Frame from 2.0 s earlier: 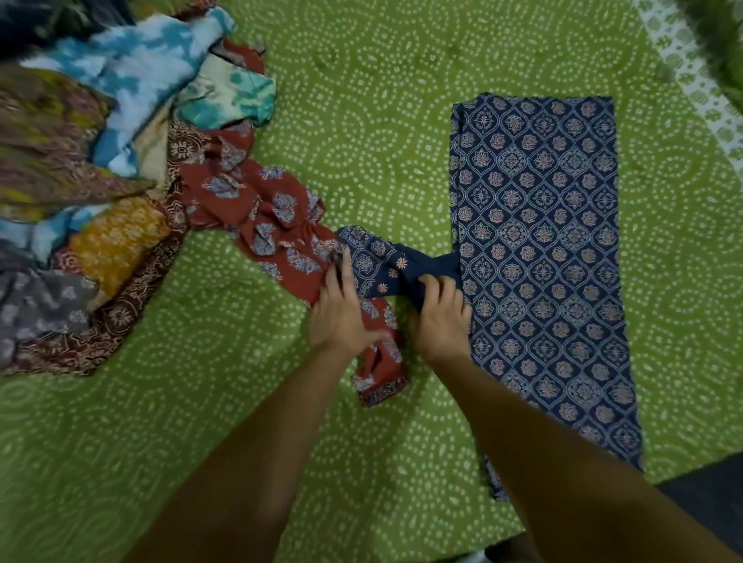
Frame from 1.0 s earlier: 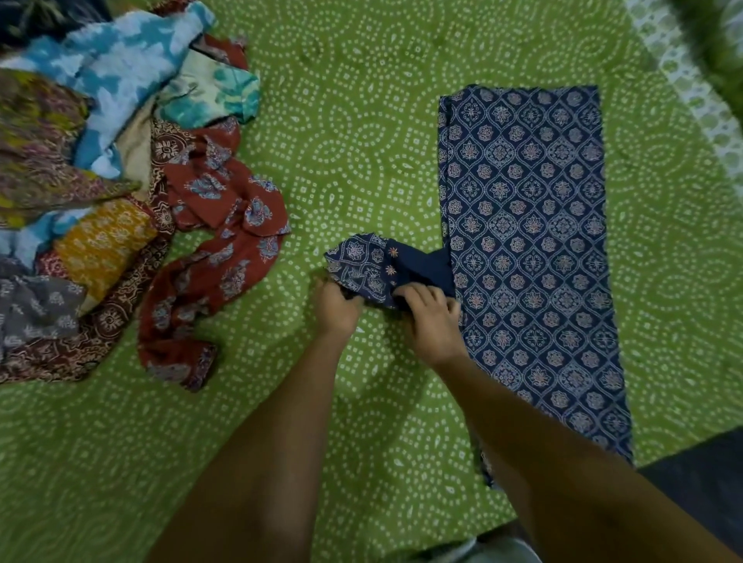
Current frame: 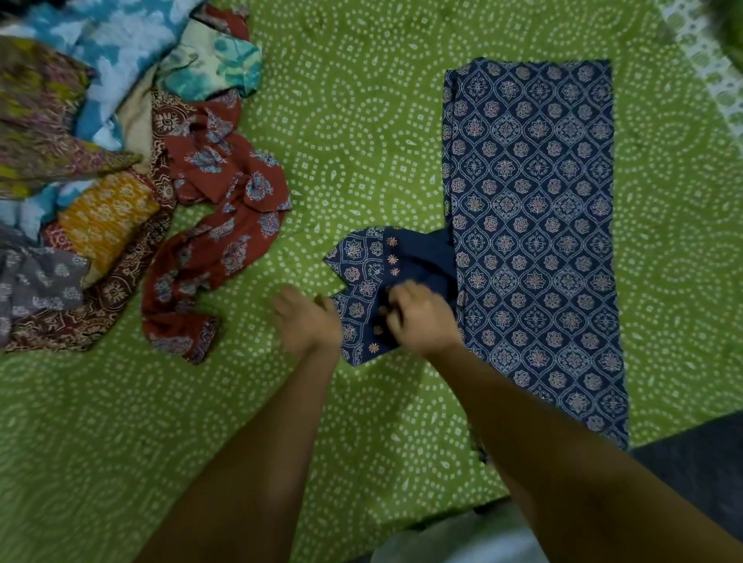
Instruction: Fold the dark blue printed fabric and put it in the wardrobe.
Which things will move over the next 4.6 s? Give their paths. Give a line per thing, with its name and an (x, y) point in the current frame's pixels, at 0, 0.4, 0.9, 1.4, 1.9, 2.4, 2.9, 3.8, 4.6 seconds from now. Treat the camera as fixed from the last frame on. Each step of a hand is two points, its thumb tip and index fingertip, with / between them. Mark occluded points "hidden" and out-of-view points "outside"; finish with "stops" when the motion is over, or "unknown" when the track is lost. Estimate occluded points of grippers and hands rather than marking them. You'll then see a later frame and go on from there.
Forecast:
left hand: (331, 289)/(303, 285) (364, 254)/(344, 231) (346, 271)/(370, 253) (363, 278)/(359, 273) (364, 286)/(336, 259) (368, 336)/(339, 302) (351, 321)/(330, 333) (527, 305)/(485, 263) (458, 348)/(487, 326)
right hand: (399, 298)/(400, 286) (429, 272)/(433, 252) (439, 290)/(445, 260) (425, 289)/(435, 258) (397, 314)/(408, 274) (424, 329)/(405, 297) (439, 301)/(448, 314) (554, 306)/(557, 314) (609, 351)/(570, 342)

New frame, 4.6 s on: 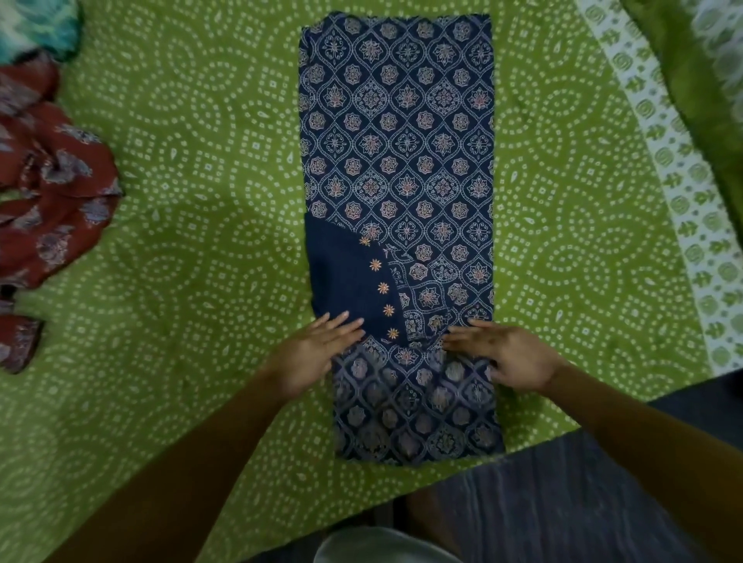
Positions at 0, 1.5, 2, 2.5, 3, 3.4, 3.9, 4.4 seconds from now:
dark blue printed fabric: (401, 232) (381, 239) (381, 241) (395, 173) (388, 215) (389, 211) (387, 211) outside
left hand: (323, 348)/(356, 323) (319, 266)/(307, 256) (316, 267)/(359, 264) (333, 166)/(343, 177) (298, 218)/(289, 222) (400, 159)/(382, 120) (311, 256)/(276, 219) (266, 285)/(272, 299)
right hand: (484, 349)/(446, 339) (439, 277)/(455, 281) (465, 301)/(408, 285) (448, 186)/(447, 207) (481, 214)/(494, 217) (416, 165)/(438, 131) (448, 222)/(479, 217) unknown

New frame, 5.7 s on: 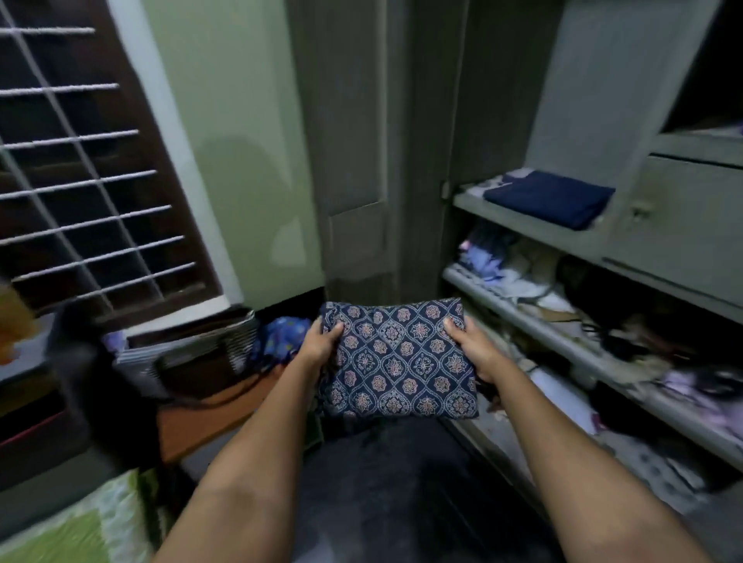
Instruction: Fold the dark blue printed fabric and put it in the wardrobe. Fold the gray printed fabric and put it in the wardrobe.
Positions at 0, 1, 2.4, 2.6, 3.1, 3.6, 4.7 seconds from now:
dark blue printed fabric: (397, 359) (538, 182) (537, 182) (537, 182) (537, 182) hidden hidden
left hand: (343, 326)/(338, 323) (506, 145)/(507, 139) (525, 119)/(531, 144) (512, 140)/(521, 162) (566, 147)/(589, 163) (637, 331)/outside unknown
right hand: (439, 317)/(450, 315) (594, 167)/(611, 162) (584, 137)/(592, 158) (582, 156)/(590, 178) (655, 176)/(694, 209) unknown

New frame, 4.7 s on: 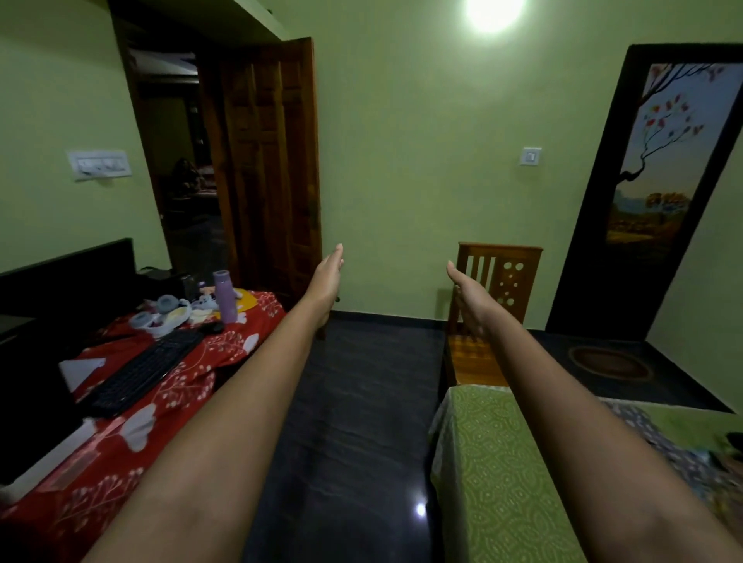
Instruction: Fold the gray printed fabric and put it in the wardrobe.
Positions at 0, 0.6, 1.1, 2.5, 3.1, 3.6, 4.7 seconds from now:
gray printed fabric: (662, 447) (662, 447) (662, 447) (638, 434) (637, 444) (617, 371) (685, 348)
left hand: (341, 241)/(339, 247) (405, 201)/(405, 207) (517, 190)/(522, 194) (605, 417)/(617, 416) (617, 413)/(615, 409) (659, 325)/(663, 331) (667, 313)/(687, 313)
right hand: (443, 256)/(445, 269) (468, 211)/(475, 221) (575, 205)/(589, 215) (640, 458)/(649, 471) (637, 463)/(661, 479) (655, 354)/(671, 357) (740, 260)/(727, 262)

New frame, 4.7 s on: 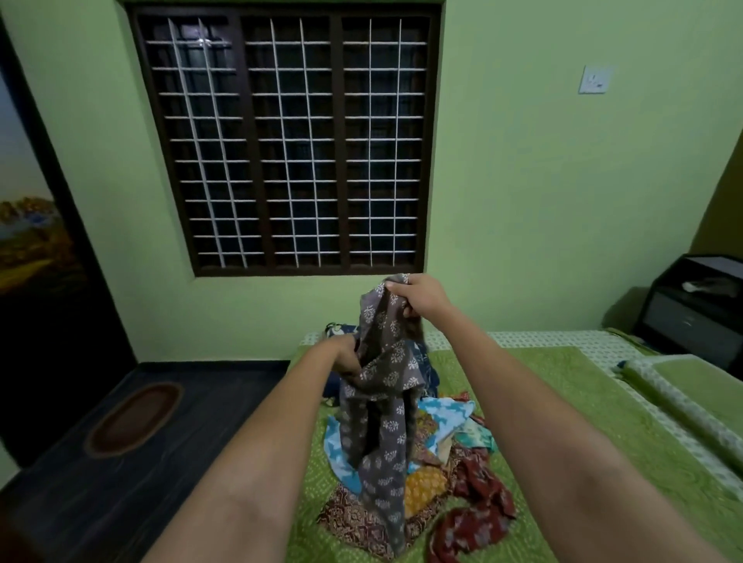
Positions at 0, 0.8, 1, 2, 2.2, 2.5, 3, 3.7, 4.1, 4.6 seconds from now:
gray printed fabric: (383, 395) (417, 390) (397, 405) (385, 433) (391, 395) (391, 396) (379, 432) (381, 450) (384, 428) (385, 361)
left hand: (356, 379)/(354, 361) (392, 325)/(399, 342) (386, 299)/(398, 323) (300, 302)/(303, 324) (325, 275)/(320, 293) (309, 301)/(306, 314) (293, 341)/(279, 361) (299, 386)/(297, 382) (298, 338)/(291, 342) (275, 260)/(275, 263)
right hand: (388, 283)/(399, 294) (392, 264)/(389, 250) (432, 294)/(430, 293) (485, 331)/(476, 339) (488, 298)/(478, 309) (477, 310)/(471, 323) (472, 352)/(483, 370) (475, 380)/(479, 371) (483, 341)/(497, 349) (507, 263)/(506, 270)

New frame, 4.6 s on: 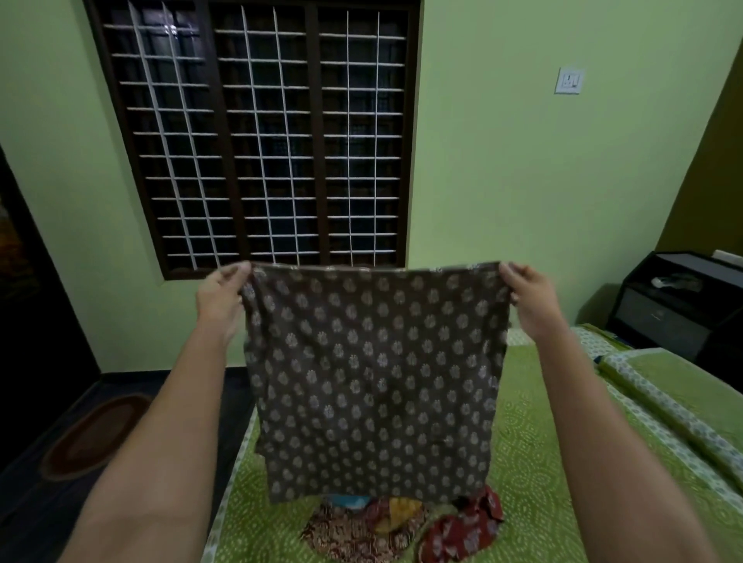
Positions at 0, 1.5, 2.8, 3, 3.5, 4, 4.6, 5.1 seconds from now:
gray printed fabric: (376, 383) (367, 353) outside outside (667, 415) (645, 511) (701, 442) (703, 429)
left hand: (249, 265)/(249, 268) (363, 220)/(364, 224) (675, 413)/(668, 415) (633, 420)/(648, 423) (624, 377)/(623, 377) outside (656, 421)/(647, 412) (650, 330)/(652, 333)
right hand: (498, 266)/(497, 273) (425, 335)/(431, 328) outside outside (736, 404)/(734, 402) outside outside outside

